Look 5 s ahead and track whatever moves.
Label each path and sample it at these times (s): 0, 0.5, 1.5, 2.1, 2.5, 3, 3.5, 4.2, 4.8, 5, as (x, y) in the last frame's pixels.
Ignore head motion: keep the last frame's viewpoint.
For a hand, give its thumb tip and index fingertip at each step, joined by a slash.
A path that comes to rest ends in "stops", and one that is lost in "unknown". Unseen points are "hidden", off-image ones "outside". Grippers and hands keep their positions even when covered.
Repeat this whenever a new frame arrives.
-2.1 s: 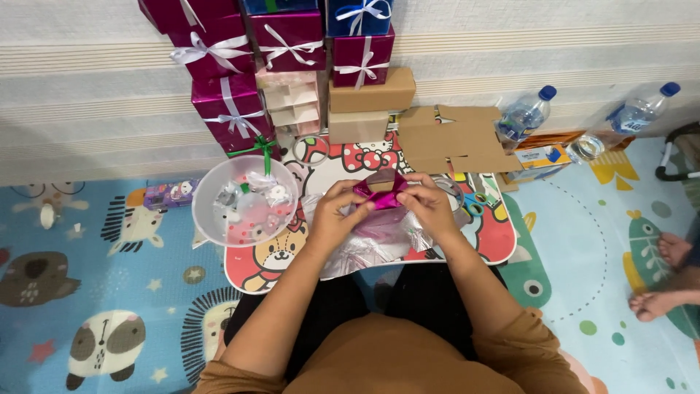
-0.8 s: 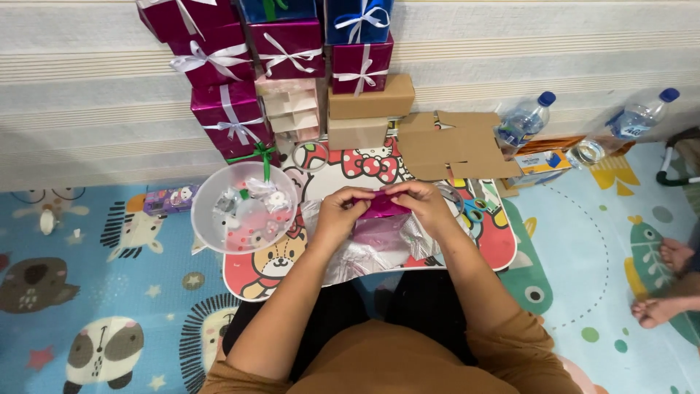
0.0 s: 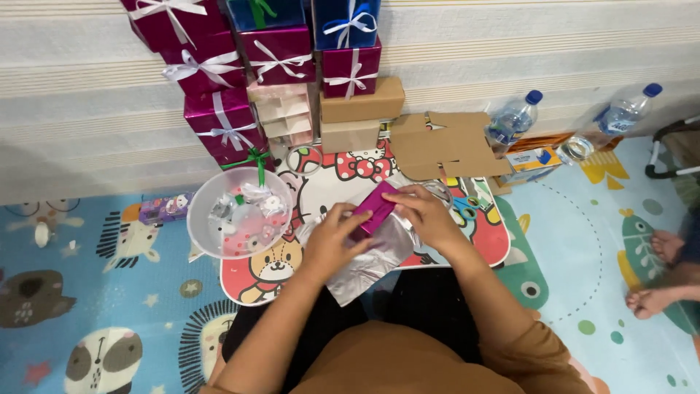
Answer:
small box in magenta foil: (374, 209) (375, 212) (377, 211) (366, 211) (366, 210) (363, 212) (363, 209) (368, 209) (352, 202) (351, 201)
silver foil wrapping sheet: (366, 252) (345, 236) (354, 238) (322, 228) stops
left hand: (370, 242)/(371, 214) (379, 245)/(357, 227) (356, 242)/(348, 202) (366, 225)/(364, 200) (370, 226)/(360, 195) (372, 226)/(361, 199) (372, 226)/(363, 192) (346, 173)/(335, 154) (400, 176)/(382, 148) (403, 181)/(389, 150)
right hand: (398, 208)/(385, 200) (375, 250)/(379, 195) (379, 245)/(372, 197) (371, 245)/(359, 191) (378, 212)/(371, 189) (374, 220)/(364, 191) (383, 216)/(377, 208) (378, 226)/(372, 218) (419, 211)/(421, 203) (425, 215)/(428, 212)

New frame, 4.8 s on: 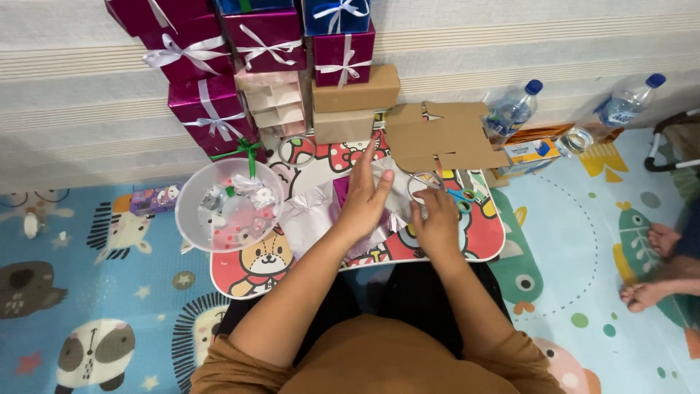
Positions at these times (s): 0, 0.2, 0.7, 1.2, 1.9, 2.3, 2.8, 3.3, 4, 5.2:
roll of clear tape: (424, 187) (425, 189) (393, 178) (397, 183) (395, 180) (394, 182) (393, 184) (394, 185) (396, 187) (391, 182)
left hand: (392, 168)/(373, 139) (394, 173)/(381, 141) (412, 208)/(385, 149) (397, 214)/(396, 155) (413, 210)/(386, 149) (413, 210)/(387, 151) (409, 211)/(385, 151) (411, 212)/(387, 151) (408, 219)/(392, 159) (401, 211)/(383, 156)
right hand: (412, 203)/(413, 195) (418, 208)/(421, 204) (408, 198)/(402, 191) (409, 187)/(400, 188) (409, 197)/(399, 196) (410, 196)/(398, 196) (409, 199)/(398, 197) (411, 199)/(398, 198) (415, 198)/(401, 195) (407, 203)/(401, 186)

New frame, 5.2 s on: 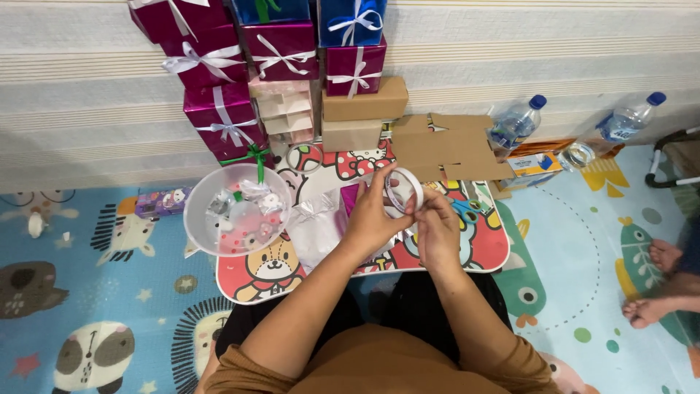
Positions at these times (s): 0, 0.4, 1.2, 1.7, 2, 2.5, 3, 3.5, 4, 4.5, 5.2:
roll of clear tape: (402, 192) (404, 192) (413, 216) (410, 218) (408, 213) (407, 209) (408, 208) (410, 211) (408, 214) (409, 214) (444, 194)
blue-handled scissors: (464, 207) (464, 207) hidden hidden (446, 199) (464, 220) (492, 222) (461, 213) (462, 207) hidden hidden
left hand: (411, 220)/(394, 165) (413, 222)/(395, 163) (428, 238)/(407, 172) (427, 239)/(418, 191) (426, 233)/(419, 183) (421, 227)/(415, 181) (422, 223)/(416, 179) (421, 231)/(417, 186) (420, 231)/(415, 178) (420, 234)/(417, 183) (416, 199)/(397, 155)
right hand: (417, 213)/(411, 195) (420, 204)/(421, 200) (427, 189)/(428, 192) (423, 180)/(428, 178) (456, 199)/(458, 197) (476, 237)/(471, 218) (502, 240)/(490, 208) (483, 231)/(459, 206) (476, 220)/(470, 217) (421, 182)/(418, 175) (436, 210)/(460, 173)

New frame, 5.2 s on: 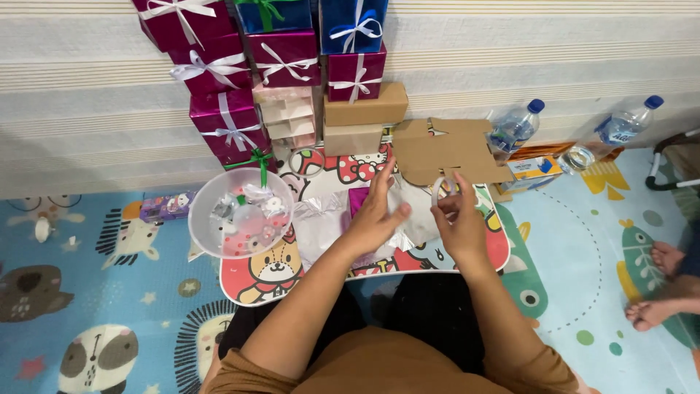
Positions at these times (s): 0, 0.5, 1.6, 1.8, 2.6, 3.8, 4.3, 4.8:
left hand: (415, 200)/(396, 157) (355, 182)/(369, 151) (367, 228)/(366, 199) (368, 227)/(364, 195) (375, 231)/(367, 197) (373, 230)/(366, 197) (363, 221)/(347, 192) (356, 216)/(329, 185)
right hand: (435, 211)/(458, 174) (378, 227)/(407, 189) (379, 223)/(405, 184) (374, 227)/(398, 184) (376, 207)/(377, 205) (370, 195)/(393, 165) (371, 240)/(373, 217) (382, 223)/(415, 177)

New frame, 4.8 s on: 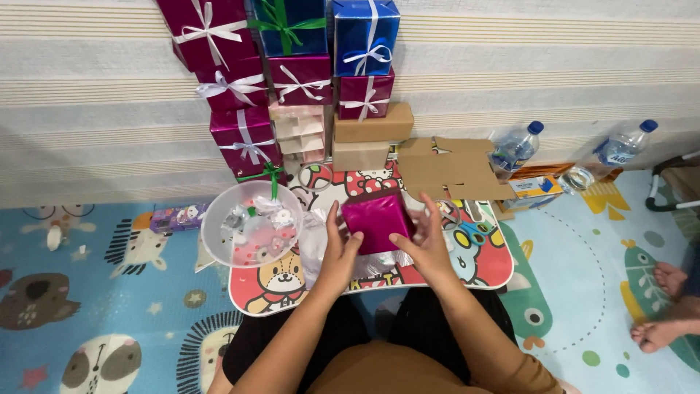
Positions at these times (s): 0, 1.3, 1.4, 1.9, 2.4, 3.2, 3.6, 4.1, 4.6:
roll of clear tape: (444, 214) (444, 214) (444, 214) (444, 214) (444, 214) (442, 206) (414, 201) (417, 207) (413, 207)
left hand: (363, 229)/(338, 199) (394, 260)/(365, 206) (394, 262)/(366, 208) (406, 275)/(382, 207) (404, 191)/(390, 165) (431, 228)/(415, 183) (425, 232)/(404, 175) (425, 243)/(409, 184) (420, 238)/(408, 184)
right hand: (388, 237)/(421, 193) (398, 225)/(380, 204) (398, 223)/(379, 204) (382, 222)/(393, 193) (383, 230)/(399, 200) (438, 220)/(454, 194) (423, 225)/(442, 188) (428, 226)/(442, 190) (422, 229)/(430, 197)

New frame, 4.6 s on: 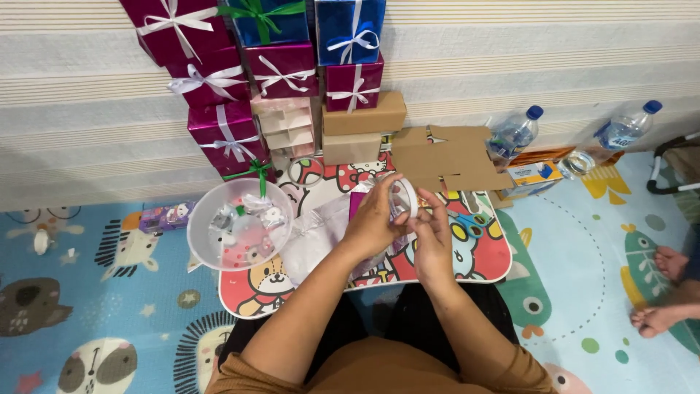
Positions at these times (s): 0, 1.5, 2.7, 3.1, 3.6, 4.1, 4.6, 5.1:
left hand: (412, 231)/(398, 175) (414, 239)/(408, 180) (409, 233)/(402, 177) (407, 230)/(401, 176) (406, 233)/(404, 176) (409, 237)/(406, 179) stops

